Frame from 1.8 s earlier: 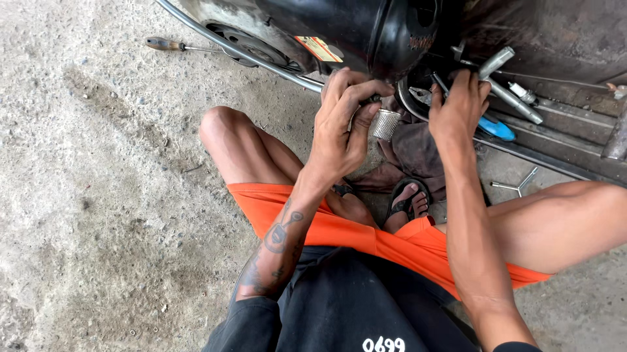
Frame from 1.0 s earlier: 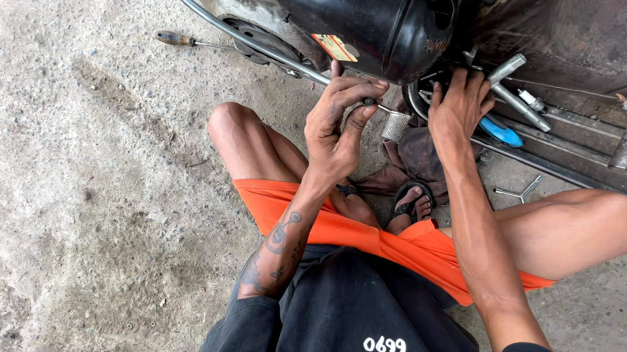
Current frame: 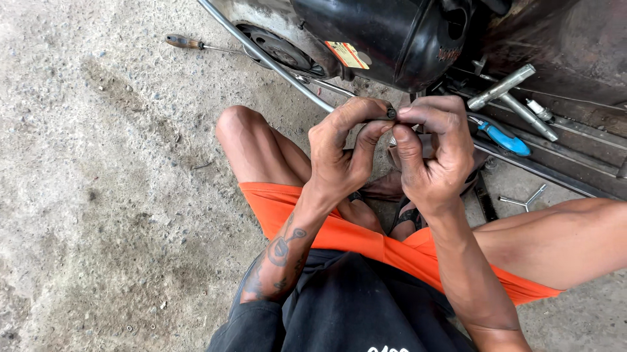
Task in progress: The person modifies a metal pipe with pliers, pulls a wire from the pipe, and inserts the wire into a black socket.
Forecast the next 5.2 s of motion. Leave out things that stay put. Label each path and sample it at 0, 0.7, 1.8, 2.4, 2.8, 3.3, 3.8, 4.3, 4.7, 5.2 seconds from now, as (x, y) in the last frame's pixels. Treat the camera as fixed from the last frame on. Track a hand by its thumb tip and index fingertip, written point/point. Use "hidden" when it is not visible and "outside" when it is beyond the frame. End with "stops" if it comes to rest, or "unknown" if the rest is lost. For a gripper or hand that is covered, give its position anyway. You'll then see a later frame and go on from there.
long gray metal pipe: (284, 74) (295, 72) (314, 70) (326, 66) (332, 66) (330, 64) (320, 61) (294, 54) (292, 70) (291, 72)
black-handled pliers: (476, 118) (476, 118) (476, 118) (476, 121) (535, 125) (535, 130) (542, 129) (547, 136) stops
blue and black screwdriver: (498, 136) (498, 136) (498, 136) (498, 136) (498, 136) (498, 136) (498, 136) (501, 134) (501, 132) (441, 179)
left hand: (386, 120)/(383, 109) (390, 121)/(393, 115) (405, 129)/(429, 103) (409, 117)/(429, 107) (411, 113)/(431, 104) (412, 113)/(430, 103) (411, 114)/(427, 102) (407, 119)/(424, 112) (400, 126)/(407, 118) (392, 125)/(402, 115)
right hand: (400, 126)/(403, 114) (402, 129)/(402, 119) (446, 154)/(446, 148) (464, 132)/(487, 119) (548, 130)/(566, 124) (550, 139)/(556, 136) (523, 147)/(551, 120) (504, 144)/(503, 126) (493, 143)/(507, 128) (434, 195)/(433, 164)

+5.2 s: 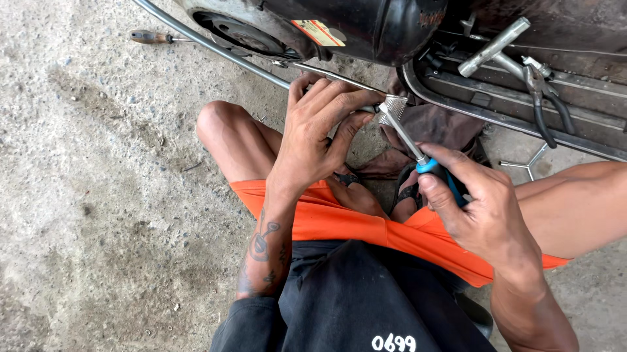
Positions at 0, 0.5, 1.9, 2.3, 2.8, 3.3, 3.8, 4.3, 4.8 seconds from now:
long gray metal pipe: (249, 66) (250, 70) (252, 78) (242, 60) (290, 67) (296, 44) (250, 71) (255, 92) (258, 93)
black-handled pliers: (542, 96) (542, 96) (542, 96) (542, 96) (542, 96) (547, 96) (417, 150) (381, 93) (373, 155)
blue and black screwdriver: (429, 167) (437, 171) (454, 143) (464, 118) (466, 94) (474, 95) stops
left hand: (371, 112)/(380, 100) (372, 112)/(384, 94) (372, 109)/(376, 87) (371, 108)/(373, 103) (384, 107)/(387, 99) (404, 91)/(405, 79) (353, 111)/(352, 97) (332, 126)/(258, 98) (323, 121)/(326, 114)
right hand: (424, 181)/(422, 147) (425, 179)/(431, 144) (446, 162)/(450, 130) (462, 126)/(462, 105) (470, 101)/(480, 74) (541, 116)/(561, 100) (411, 186)/(420, 173) (349, 124)/(377, 122) (355, 163)/(363, 171)

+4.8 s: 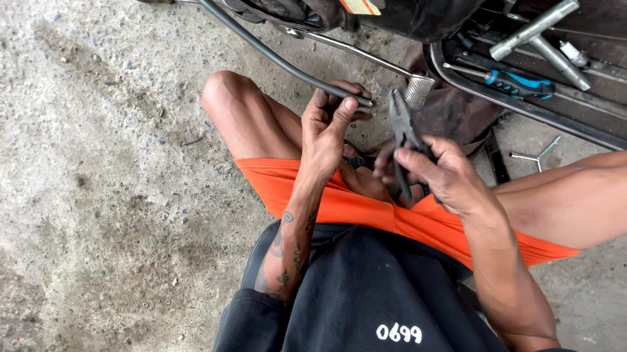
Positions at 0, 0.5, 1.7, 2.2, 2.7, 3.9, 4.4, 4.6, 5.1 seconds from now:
long gray metal pipe: (282, 63) (292, 52) (307, 58) (299, 58) (289, 61) (308, 58) (314, 58) (306, 59) (298, 56)
black-handled pliers: (406, 139) (395, 155) (408, 129) (405, 125) (401, 128) (408, 122) (406, 123) (409, 130) (408, 141)
left hand: (352, 99)/(355, 91) (358, 92)/(364, 86) (374, 90)/(373, 85) (370, 90)/(369, 85) (366, 91)/(366, 88) (378, 92)/(373, 78) (379, 93)/(371, 92) (375, 90)/(365, 93) (370, 90)/(372, 79)
right hand: (386, 147)/(393, 157) (400, 169)/(405, 176) (411, 152)/(403, 129) (411, 144)/(409, 126) (412, 158)/(408, 131) (404, 141)/(400, 128) (402, 133)/(415, 123) (405, 136)/(426, 123) (410, 162)/(386, 142)

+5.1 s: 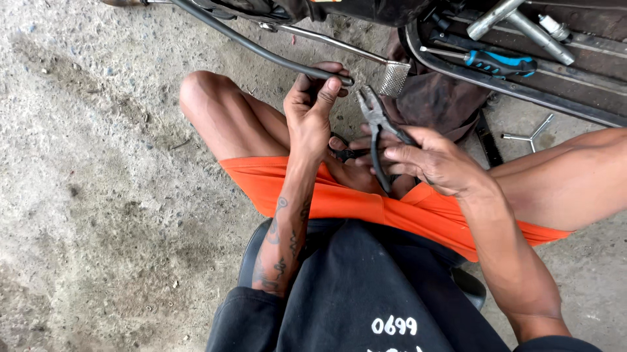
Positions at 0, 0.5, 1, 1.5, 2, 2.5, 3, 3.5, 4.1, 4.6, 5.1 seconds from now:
long gray metal pipe: (259, 50) (254, 53) (251, 56) (243, 52) (245, 54) (247, 54) (249, 53) (255, 52) (252, 61) (246, 49) (248, 46)
black-handled pliers: (382, 129) (370, 134) (372, 128) (371, 129) (372, 131) (373, 130) (374, 130) (379, 127) (383, 110) (370, 134) (376, 131)
left hand: (336, 79)/(338, 68) (335, 83)/(335, 72) (334, 82)/(332, 71) (335, 84)/(333, 72) (335, 85)/(333, 75) (335, 81)/(333, 72) (337, 80)/(335, 71) (346, 82)/(342, 74) (351, 83)/(348, 78) (342, 78)/(341, 71) (343, 78)/(344, 72)
right hand: (384, 151)/(361, 132) (376, 154)/(348, 136) (373, 149)/(347, 134) (375, 150)/(345, 138) (377, 143)/(348, 146) (378, 139)/(352, 147) (380, 126)/(359, 150) (373, 135)/(368, 157) (387, 105)/(386, 95) (361, 138)/(369, 154) (375, 140)/(368, 150)

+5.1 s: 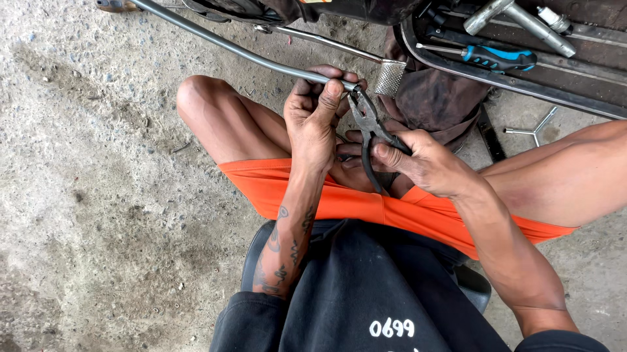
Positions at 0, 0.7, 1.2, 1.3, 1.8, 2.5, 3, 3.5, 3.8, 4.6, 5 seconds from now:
long gray metal pipe: (240, 52) (243, 52) (243, 52) (240, 52) (239, 59) (234, 46) (238, 45) (248, 45) (254, 46) (270, 54) (269, 54)
black-handled pliers: (372, 133) (375, 134) (388, 132) (386, 133) (380, 123) (379, 121) (375, 127) (390, 134) (388, 133) (386, 117) (395, 125)
left hand: (337, 81)/(338, 75) (343, 80)/(340, 71) (344, 94)/(339, 57) (342, 89)/(337, 77) (347, 85)/(337, 80) (342, 76)/(337, 69) (339, 78)/(334, 69) (347, 80)/(343, 64) (348, 87)/(354, 74) (347, 77)/(360, 78) (347, 76)/(357, 74)
right hand: (371, 142)/(365, 152) (386, 135)/(347, 162) (403, 113)/(396, 176) (401, 112)/(392, 176) (364, 130)/(374, 127) (372, 129)/(376, 140) (367, 134)/(380, 155) (383, 139)/(378, 164) (383, 139)/(386, 166) (378, 123)/(392, 124) (384, 142)/(386, 139)

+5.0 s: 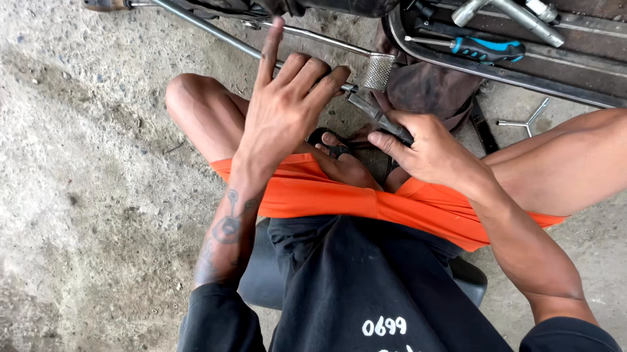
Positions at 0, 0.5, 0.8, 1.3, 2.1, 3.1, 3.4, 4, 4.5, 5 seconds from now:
long gray metal pipe: (250, 51) (234, 54) (241, 60) (239, 69) (212, 53) (217, 64) (220, 63) (238, 65) (229, 72) (230, 61)
black-handled pliers: (382, 119) (372, 127) (376, 123) (383, 107) (371, 123) (375, 122) (375, 125) (382, 114) (379, 68) (389, 93)
left hand: (329, 71)/(340, 69) (319, 79)/(341, 72) (325, 86)/(341, 80) (337, 105)/(341, 100) (330, 90)/(334, 79) (334, 109)/(336, 79) (312, 82)/(313, 91) (327, 106)/(320, 101) (323, 131)/(303, 127) (334, 66)/(327, 73)
right hand: (371, 136)/(373, 134) (371, 142)/(351, 142) (364, 140)/(372, 156) (364, 117)/(397, 91) (365, 140)/(347, 140) (362, 137)/(361, 139) (362, 137)/(387, 138) (389, 121)/(399, 107) (369, 46)/(395, 36) (375, 102)/(404, 104)

